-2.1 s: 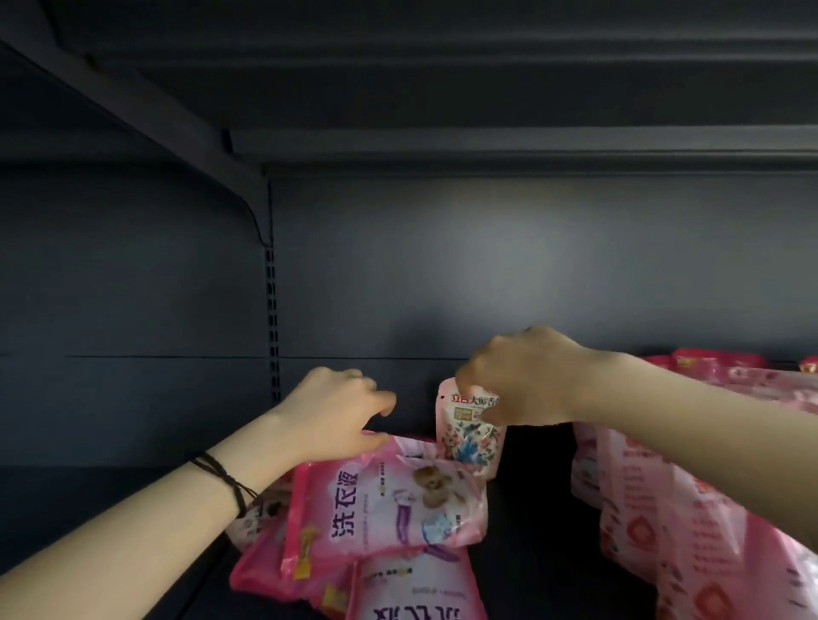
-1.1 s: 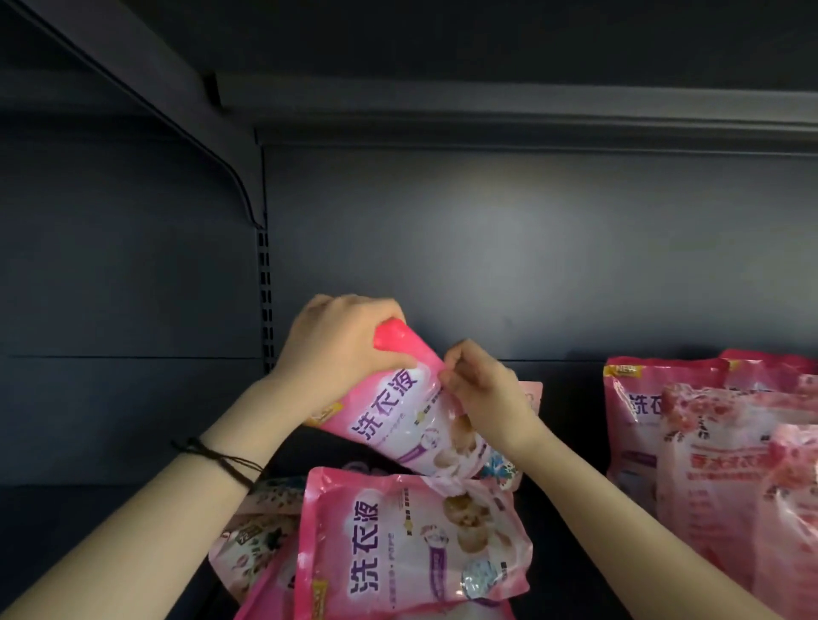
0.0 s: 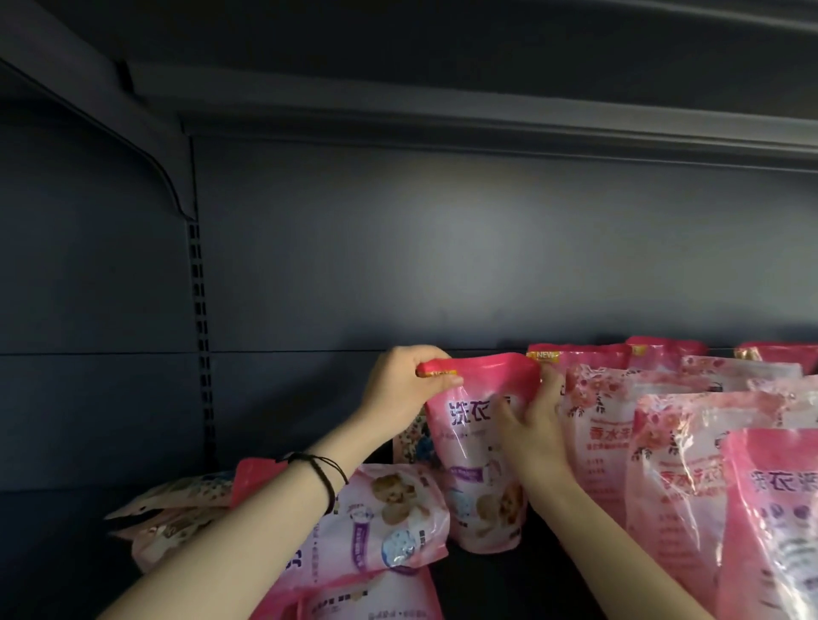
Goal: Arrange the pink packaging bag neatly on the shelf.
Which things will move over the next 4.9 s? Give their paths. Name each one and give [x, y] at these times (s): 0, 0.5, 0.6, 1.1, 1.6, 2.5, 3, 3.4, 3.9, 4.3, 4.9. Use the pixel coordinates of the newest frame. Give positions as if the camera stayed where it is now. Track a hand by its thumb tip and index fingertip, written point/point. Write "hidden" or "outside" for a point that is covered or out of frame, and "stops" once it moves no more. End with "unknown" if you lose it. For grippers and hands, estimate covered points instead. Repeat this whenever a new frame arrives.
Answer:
pink laundry detergent pouch: [476, 450] [480, 453] [480, 454] [479, 460] [482, 456] [441, 443] [443, 355] stops
pink laundry detergent pouch: [358, 527] [353, 526] [354, 532] [342, 536] [289, 565] [276, 575] [276, 575] [276, 575] [266, 567] [289, 443] [436, 472]
left hand: [464, 380]/[462, 373] [430, 469]/[448, 455] [428, 465]/[445, 472] [433, 473]/[441, 481] [393, 494]/[384, 509] [402, 389]/[393, 386] [348, 444]/[349, 429] [172, 528]/[166, 512] [168, 508]/[165, 506] [214, 447]/[233, 421] [386, 409]/[397, 422]
right hand: [501, 398]/[526, 365] [503, 414]/[530, 388] [513, 409]/[528, 387] [455, 376]/[450, 332] [459, 364]/[462, 373] [476, 356]/[465, 354] [419, 390]/[403, 381] [251, 512]/[230, 499] [215, 478]/[208, 487] [336, 360]/[325, 369] [502, 399]/[501, 405]

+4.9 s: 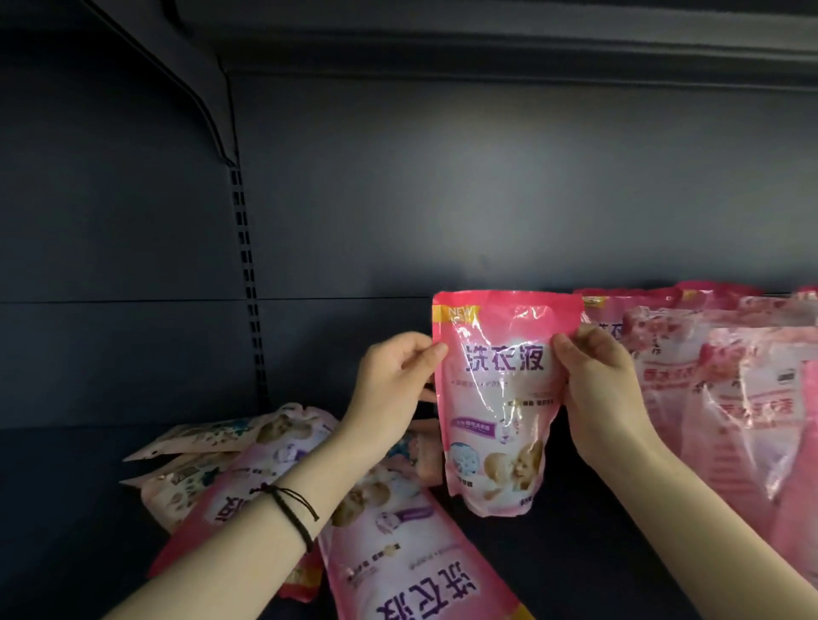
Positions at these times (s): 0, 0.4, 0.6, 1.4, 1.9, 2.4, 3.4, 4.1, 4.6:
pink laundry detergent pouch: [501, 399] [505, 410] [451, 389] stops
pink laundry detergent pouch: [406, 552] [406, 552] [406, 552] [424, 588] [432, 463] [533, 455] [542, 453] stops
pink laundry detergent pouch: [249, 492] [249, 492] [249, 492] [249, 492] [249, 492] [249, 492] [249, 492] [235, 497] [250, 409]
left hand: [440, 346]/[450, 359] [436, 366]/[447, 365] [417, 445]/[424, 430] [350, 619]/[381, 592] [387, 428]/[396, 418] [480, 424]/[489, 425] [218, 481]/[242, 452] [184, 529]/[188, 533] [211, 341]/[209, 347]
right hand: [554, 338]/[556, 341] [554, 346]/[563, 311] [544, 382]/[539, 336] [463, 591]/[440, 547] [529, 501]/[524, 466] [605, 352]/[600, 364] [308, 497]/[294, 465] [228, 605]/[253, 522] [284, 411]/[284, 405]

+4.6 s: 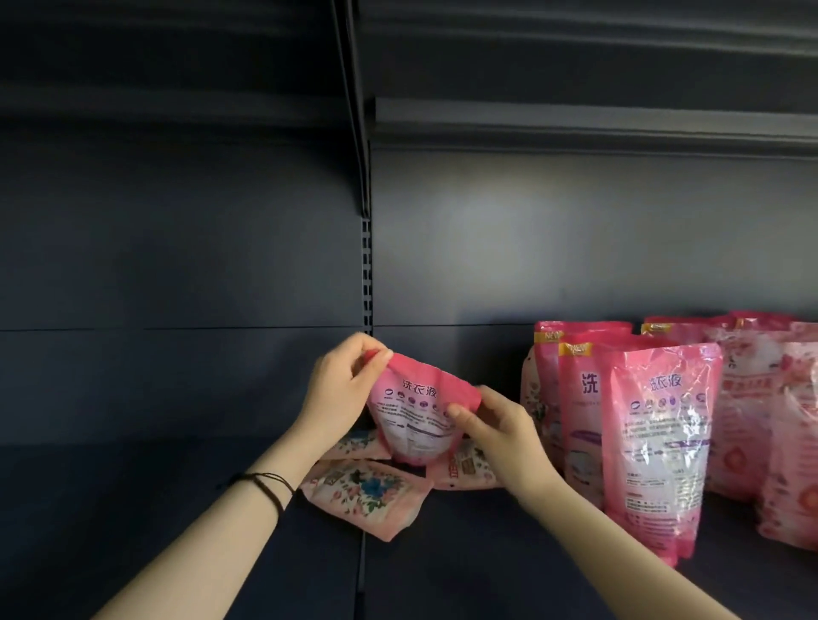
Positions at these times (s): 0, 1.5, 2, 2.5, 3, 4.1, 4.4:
pink laundry detergent pouch: [419, 409] [728, 486] [718, 478] stops
small peach floral pouch: [463, 468] [463, 468] [463, 468] [463, 468] [480, 466] [448, 382] [438, 357]
left hand: [388, 354]/[388, 359] [710, 415]/[704, 414] [535, 427]/[527, 415] [422, 448]/[417, 427] [424, 426]/[420, 423] [425, 356]/[427, 348] [364, 407]/[366, 396]
right hand: [450, 410]/[446, 406] [796, 399]/[772, 405] [743, 380]/[709, 372] [459, 438]/[443, 408] [449, 440]/[443, 431] [483, 341]/[485, 319] [398, 388]/[391, 373]

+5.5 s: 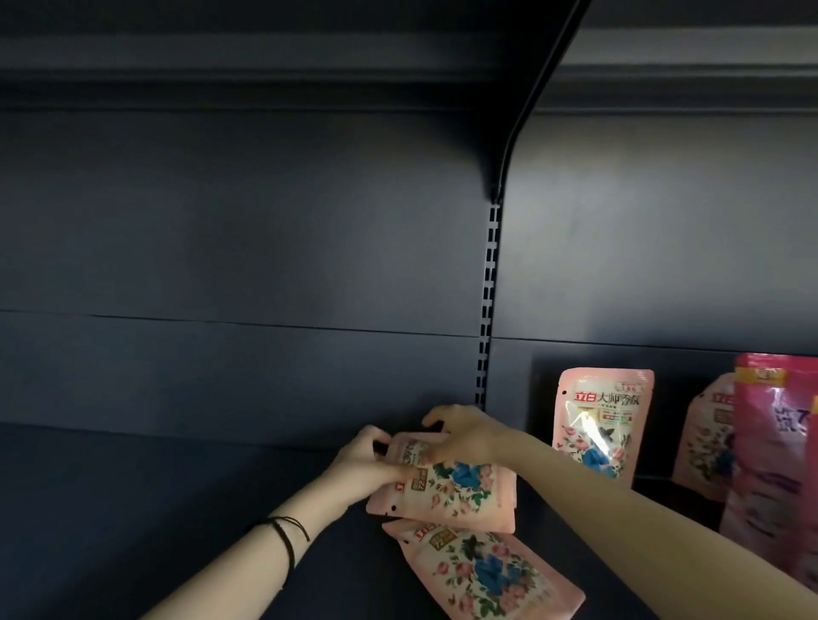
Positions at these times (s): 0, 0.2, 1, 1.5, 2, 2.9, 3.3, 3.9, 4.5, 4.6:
small peach floral pouch: [450, 486] [454, 472] [635, 463] [657, 430] stops
small peach floral pouch: [488, 573] [488, 573] [488, 573] [488, 573] [492, 575] [548, 531] [656, 519] [701, 543] outside outside
left hand: [419, 469]/[397, 442] [414, 447]/[398, 404] [573, 413]/[577, 413] [483, 478]/[475, 461] [404, 527]/[380, 507] [496, 473]/[483, 468] [602, 462]/[596, 467] [637, 477]/[616, 473] unknown
right hand: [419, 458]/[419, 418] [427, 434]/[431, 421] [656, 420]/[672, 392] [553, 462]/[545, 419] [454, 520]/[469, 474] [572, 482]/[572, 468] [702, 485]/[699, 479] [739, 506]/[759, 441] unknown

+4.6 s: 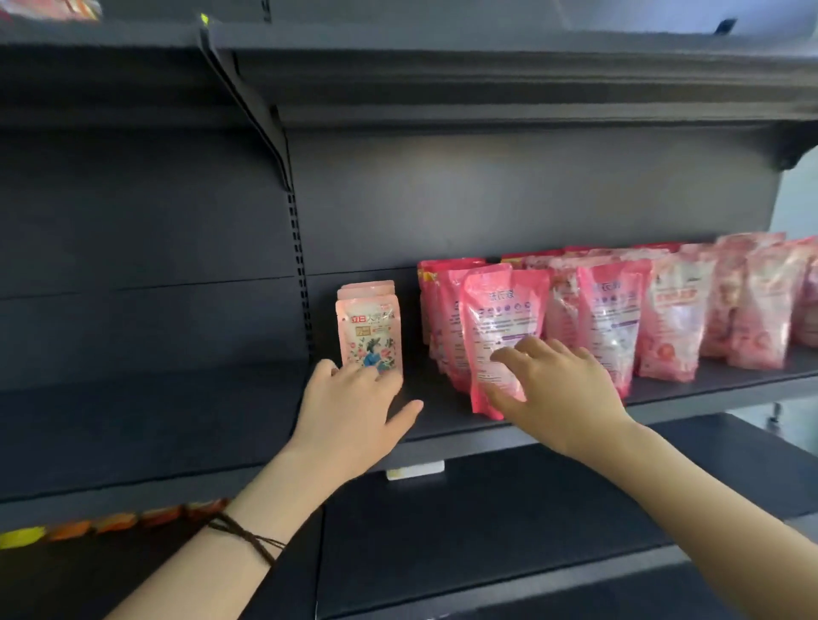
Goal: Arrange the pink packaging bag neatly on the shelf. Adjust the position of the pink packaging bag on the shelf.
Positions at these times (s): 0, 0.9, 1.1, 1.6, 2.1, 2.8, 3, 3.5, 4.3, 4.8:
small peach floral pouch: hidden outside outside outside outside outside outside [710, 314] [430, 325] [384, 354]
left hand: [420, 397]/[390, 393] outside/[803, 345] outside/[811, 327] outside outside outside [807, 237]/[797, 243] [642, 280]/[635, 277] [376, 278]/[382, 279] [350, 317]/[352, 318]
right hand: [483, 383]/[492, 358] outside outside outside outside outside outside [682, 264]/[667, 277] [426, 274]/[426, 276] [404, 298]/[391, 302]

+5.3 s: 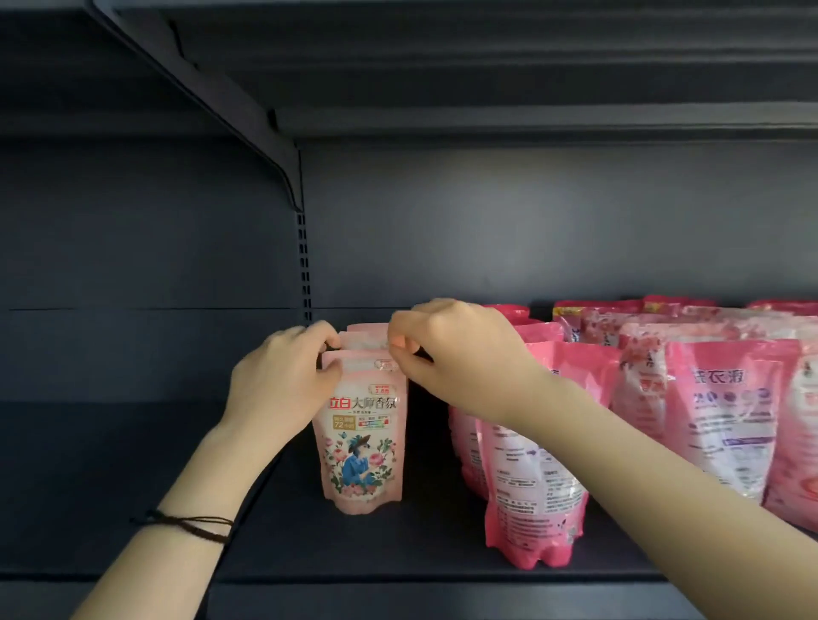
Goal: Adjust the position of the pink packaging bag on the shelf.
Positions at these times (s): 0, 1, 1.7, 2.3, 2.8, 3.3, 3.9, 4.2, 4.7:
left hand: [334, 354]/[337, 342] outside outside outside outside outside outside [795, 350]/[817, 377] outside
right hand: [397, 338]/[403, 344] outside outside outside outside outside outside outside outside

